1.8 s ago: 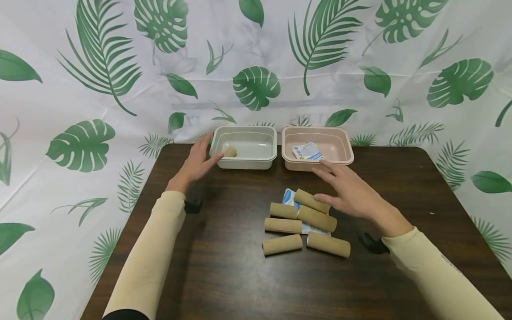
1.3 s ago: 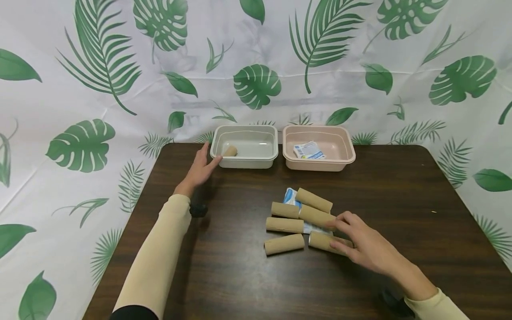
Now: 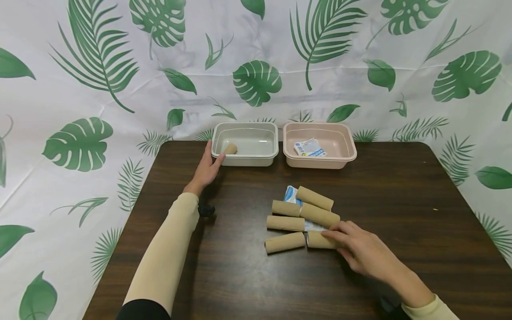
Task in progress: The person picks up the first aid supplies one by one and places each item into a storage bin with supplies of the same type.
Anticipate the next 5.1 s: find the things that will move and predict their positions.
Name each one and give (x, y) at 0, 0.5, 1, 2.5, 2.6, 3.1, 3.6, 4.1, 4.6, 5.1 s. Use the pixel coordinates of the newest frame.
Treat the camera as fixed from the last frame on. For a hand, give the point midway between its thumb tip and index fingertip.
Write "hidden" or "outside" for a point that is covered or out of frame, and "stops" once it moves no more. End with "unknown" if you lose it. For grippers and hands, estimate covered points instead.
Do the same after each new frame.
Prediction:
brown bandage roll: (326, 240) (318, 228) (299, 187) (257, 149) stops
brown bandage roll: (315, 198) (315, 198) (315, 198) (315, 198) (315, 198) (315, 198) (315, 198) (315, 198) (315, 198) (323, 172)
right hand: (331, 241) (327, 228) (305, 188) (259, 151) (262, 152) (264, 157) (262, 160) (277, 159) (318, 177) (332, 176)

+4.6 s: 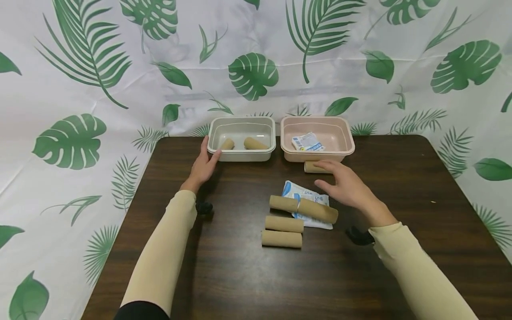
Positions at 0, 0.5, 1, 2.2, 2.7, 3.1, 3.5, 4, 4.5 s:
brown bandage roll: (318, 167) (320, 167) (320, 172) (313, 173) (287, 166) (264, 151) (251, 142) (237, 143) hidden
right hand: (316, 173) (330, 171) (329, 172) (322, 175) (296, 168) (274, 153) (259, 144) (250, 143) (253, 148)

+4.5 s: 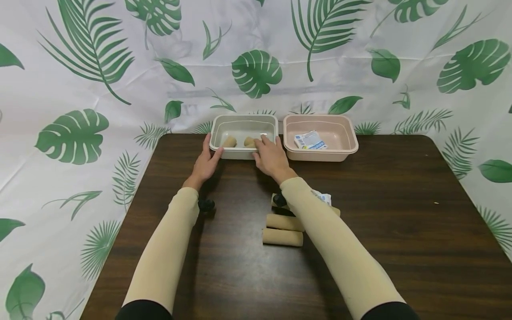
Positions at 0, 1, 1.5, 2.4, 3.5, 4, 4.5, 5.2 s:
brown bandage roll: hidden hidden hidden (318, 215) (320, 217) (320, 217) (319, 212) (277, 165)
short brown bandage roll: (278, 201) (282, 188) (286, 181) (292, 168) stops
right hand: (256, 146) (258, 148) (264, 153) (324, 210) (327, 219) (328, 220) (326, 214) (284, 167)

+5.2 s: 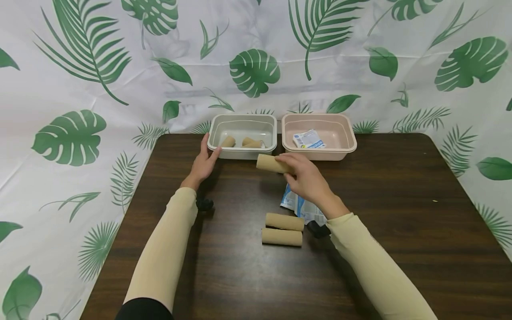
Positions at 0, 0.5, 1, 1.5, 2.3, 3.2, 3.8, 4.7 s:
brown bandage roll: (275, 164) (256, 144) (253, 134) (250, 136) (256, 133) stops
right hand: (282, 166) (264, 144) (260, 135) (261, 132) (264, 141) (285, 140) (295, 183) (288, 222)

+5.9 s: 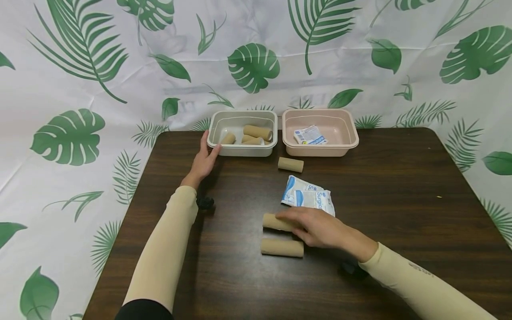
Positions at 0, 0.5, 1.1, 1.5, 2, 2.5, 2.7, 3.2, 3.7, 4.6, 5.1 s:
brown bandage roll: (281, 222) (271, 207) (255, 168) (250, 139) (253, 125) (235, 136) stops
right hand: (286, 223) (277, 207) (259, 169) (255, 142) (256, 127) (255, 134) (255, 137) (252, 157) (263, 209) (293, 245) (294, 247)

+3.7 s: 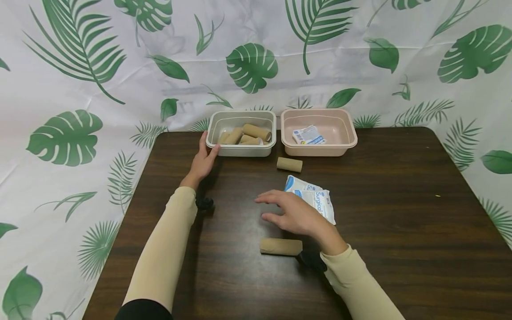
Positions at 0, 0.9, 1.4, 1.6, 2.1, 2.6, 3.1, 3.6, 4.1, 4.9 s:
brown bandage roll: (282, 246) (282, 247) (282, 249) (282, 249) (281, 247) (279, 242) (273, 209) (272, 166) (256, 144) (244, 132)
right hand: (261, 209) (292, 245) (292, 247) (293, 247) (293, 248) (290, 243) (287, 212) (283, 171) (269, 147) (255, 134)

